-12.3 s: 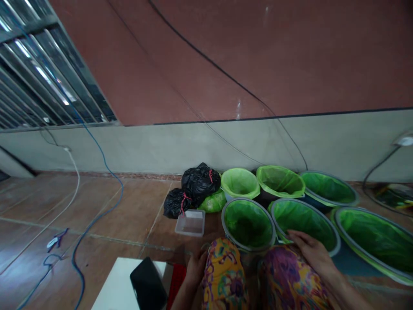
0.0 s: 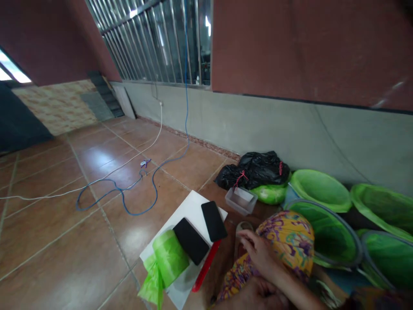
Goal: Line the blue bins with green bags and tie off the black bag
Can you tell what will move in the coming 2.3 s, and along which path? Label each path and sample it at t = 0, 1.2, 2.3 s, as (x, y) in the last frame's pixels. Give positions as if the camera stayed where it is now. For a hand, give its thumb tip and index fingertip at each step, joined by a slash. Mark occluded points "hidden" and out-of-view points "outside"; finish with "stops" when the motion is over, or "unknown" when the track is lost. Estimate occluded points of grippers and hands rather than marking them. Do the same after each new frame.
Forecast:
gray-rimmed bin with green liner: (325, 236) (324, 227) (322, 223)
right hand: (244, 240)/(237, 236) (321, 251)/(314, 251) (295, 226)/(291, 223)

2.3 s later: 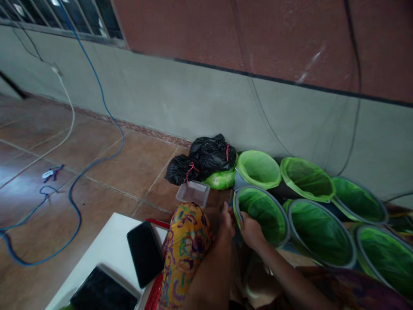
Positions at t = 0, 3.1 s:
gray-rimmed bin with green liner: (261, 217) (251, 215)
right hand: (241, 221)/(238, 217) (238, 234)/(229, 231)

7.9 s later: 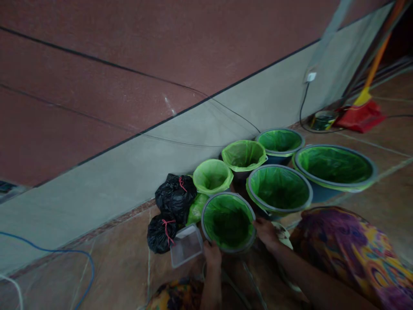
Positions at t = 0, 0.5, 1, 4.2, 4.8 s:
gray-rimmed bin with green liner: (228, 223) (233, 218) (235, 219) (239, 232) (239, 232)
left hand: (216, 240)/(215, 240) (223, 235)/(221, 238) (225, 236)/(224, 238) outside unknown
right hand: (254, 221)/(252, 223) (259, 220)/(258, 219) (264, 215)/(264, 223) (212, 272)/(213, 254) outside

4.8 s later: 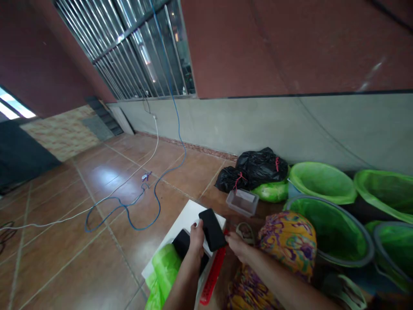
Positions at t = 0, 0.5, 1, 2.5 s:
black smartphone: (212, 229) (214, 225) (259, 233) (298, 261)
right hand: (221, 237)/(219, 238) (224, 235)/(222, 231) (288, 270)/(274, 254) (337, 278)/(326, 265)

